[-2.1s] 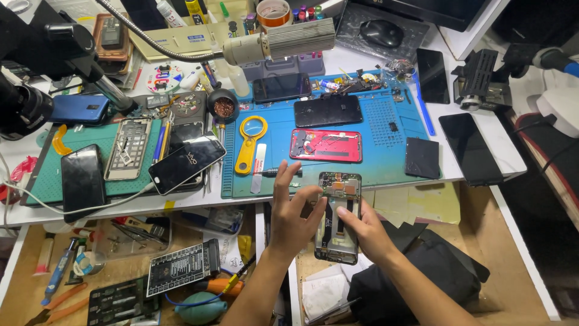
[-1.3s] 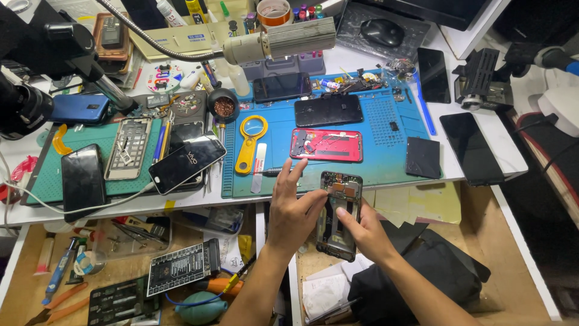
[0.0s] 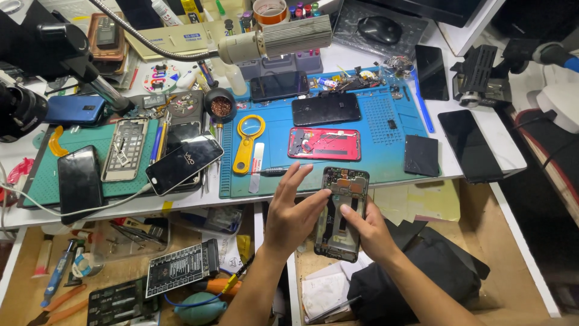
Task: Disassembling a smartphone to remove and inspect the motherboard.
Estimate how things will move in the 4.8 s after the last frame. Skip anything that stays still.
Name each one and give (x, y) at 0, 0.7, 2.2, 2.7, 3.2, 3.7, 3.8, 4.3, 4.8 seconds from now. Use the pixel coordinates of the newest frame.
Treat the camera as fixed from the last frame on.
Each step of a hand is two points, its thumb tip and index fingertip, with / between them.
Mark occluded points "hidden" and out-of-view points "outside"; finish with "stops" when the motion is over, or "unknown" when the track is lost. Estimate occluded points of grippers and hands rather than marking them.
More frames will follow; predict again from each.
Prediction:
opened smartphone chassis with flex cables: (341, 215) (342, 216) (353, 214) (351, 212) (348, 213) (338, 228) stops
phone motherboard with copper shield: (346, 183) (346, 185) (360, 191) (355, 187) (350, 183) (335, 197) (336, 198) (331, 196) (329, 198)
left hand: (324, 198)/(329, 193) (327, 202)/(329, 203) (333, 203)/(332, 200) (333, 202)/(332, 198) (308, 198)/(312, 190) (340, 212)/(331, 181) (339, 212)/(335, 185) (341, 209)/(341, 206) (338, 209)/(337, 208)
right hand: (342, 204)/(341, 195) (345, 206)/(343, 194) (359, 221)/(356, 205) (354, 216)/(351, 198) (349, 205)/(347, 194) (331, 214)/(330, 216) (327, 217)/(329, 215) (328, 217)/(320, 208) (332, 224)/(326, 217)

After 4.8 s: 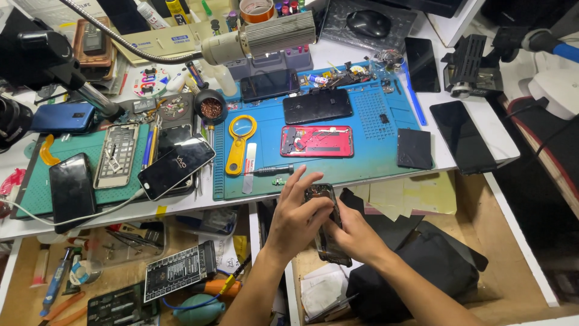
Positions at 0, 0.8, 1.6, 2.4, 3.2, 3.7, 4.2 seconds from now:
opened smartphone chassis with flex cables: (329, 225) (328, 227) (329, 228) (329, 229) (329, 224) (422, 201) (438, 198)
left hand: (330, 204)/(330, 204) (326, 210)/(326, 208) (327, 212)/(327, 210) (327, 213)/(325, 212) (325, 208)/(324, 192) (313, 197)/(315, 181) (310, 194)/(312, 183)
right hand: (326, 220)/(319, 214) (323, 221)/(320, 219) (322, 221)/(319, 218) (322, 224)/(318, 220) (325, 216)/(320, 210) (420, 184)/(404, 163) (434, 171)/(437, 172)

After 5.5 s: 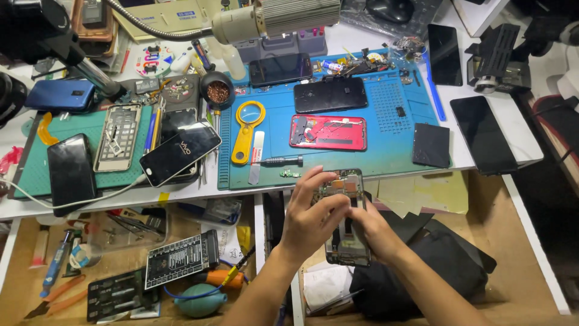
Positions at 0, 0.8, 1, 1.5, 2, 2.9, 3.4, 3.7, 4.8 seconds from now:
opened smartphone chassis with flex cables: (346, 218) (340, 223) (340, 224) (342, 222) (339, 226) stops
phone motherboard with copper shield: (343, 186) (336, 189) (336, 190) (336, 191) (329, 196) stops
left hand: (349, 201)/(346, 199) (347, 204)/(345, 201) (347, 205)/(345, 205) (347, 205)/(344, 205) (337, 211)/(333, 213) (336, 212)/(332, 209) (338, 213)/(334, 213) (336, 214)/(331, 214) (339, 209)/(336, 210)
right hand: (347, 207)/(341, 198) (340, 235)/(332, 214) (337, 231)/(327, 197) (340, 234)/(326, 195) (336, 239)/(318, 206) (334, 241)/(317, 204) (334, 241)/(319, 207) (336, 241)/(317, 208) (326, 241)/(318, 212)

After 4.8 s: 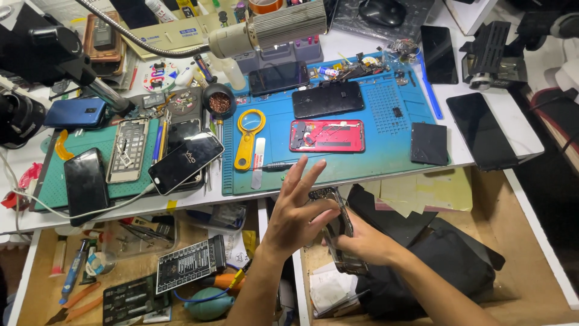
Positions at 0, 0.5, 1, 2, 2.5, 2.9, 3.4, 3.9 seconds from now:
opened smartphone chassis with flex cables: (338, 230) (341, 229) (352, 215) (352, 219) (355, 220) (352, 221) (348, 231) (346, 232)
phone motherboard with copper shield: (327, 198) (330, 197) (348, 180) (350, 185) (352, 185) (347, 187) (338, 199) (336, 199)
left hand: (338, 209)/(334, 210) (338, 208)/(334, 210) (349, 215)/(347, 215) (333, 205)/(336, 199) (334, 209)/(341, 202) (339, 207)/(339, 201) (344, 212)/(325, 175) (341, 213)/(318, 172)
right hand: (326, 241)/(318, 213) (328, 239)/(321, 217) (353, 209)/(341, 219) (365, 189)/(343, 189) (367, 197)/(349, 201) (362, 200)/(352, 211) (347, 209)/(326, 234) (346, 209)/(323, 236)

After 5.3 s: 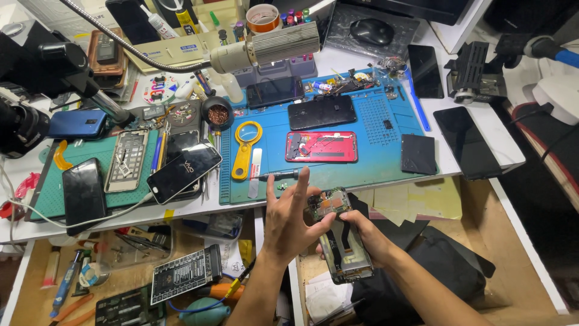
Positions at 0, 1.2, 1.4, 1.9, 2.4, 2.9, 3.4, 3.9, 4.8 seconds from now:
opened smartphone chassis with flex cables: (340, 236) (342, 236) (344, 230) (409, 180) (417, 174) (397, 145) (383, 144) stops
phone motherboard with copper shield: (327, 205) (311, 191) (274, 177) (345, 215) (337, 216) (333, 215) (335, 214) (324, 206) (327, 206)
left hand: (333, 215)/(303, 172) (309, 203)/(264, 160) (267, 187)/(247, 159) (348, 225)/(307, 183) (342, 225)/(304, 180) (342, 223)/(304, 178) (342, 222)/(303, 178) (334, 216)/(288, 173) (334, 213)/(292, 175)
right hand: (342, 215)/(318, 237) (343, 213)/(315, 233) (351, 198)/(317, 215) (423, 179)/(398, 159) (424, 177)/(411, 151) (392, 148)/(392, 125) (384, 141)/(393, 95) (365, 155)/(383, 128) (355, 194)/(322, 196)

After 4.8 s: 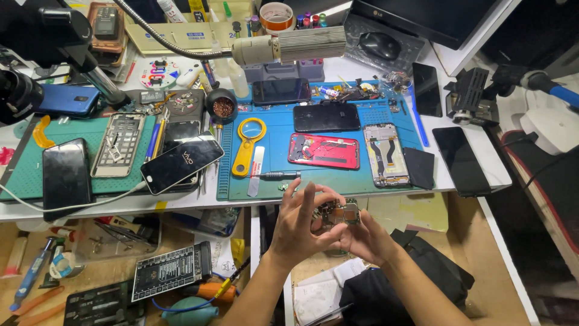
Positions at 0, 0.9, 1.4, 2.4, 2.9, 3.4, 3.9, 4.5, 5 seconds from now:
phone motherboard with copper shield: (338, 215) (359, 194) (355, 197) (348, 199) (346, 199) (352, 196) (354, 197) stops
left hand: (343, 222)/(310, 180) (344, 222)/(332, 193) (344, 217)/(340, 210) (329, 209)/(329, 210) (331, 210)/(331, 212) (331, 206)/(331, 193) (332, 205)/(338, 199) (328, 204)/(330, 201) (326, 205)/(337, 203)
right hand: (365, 205)/(332, 203) (350, 216)/(385, 163) (347, 214)/(405, 167) (338, 220)/(388, 171) (341, 221)/(390, 172) (344, 216)/(396, 167) (344, 217)/(394, 165) (346, 214)/(400, 168) (349, 215)/(397, 169)

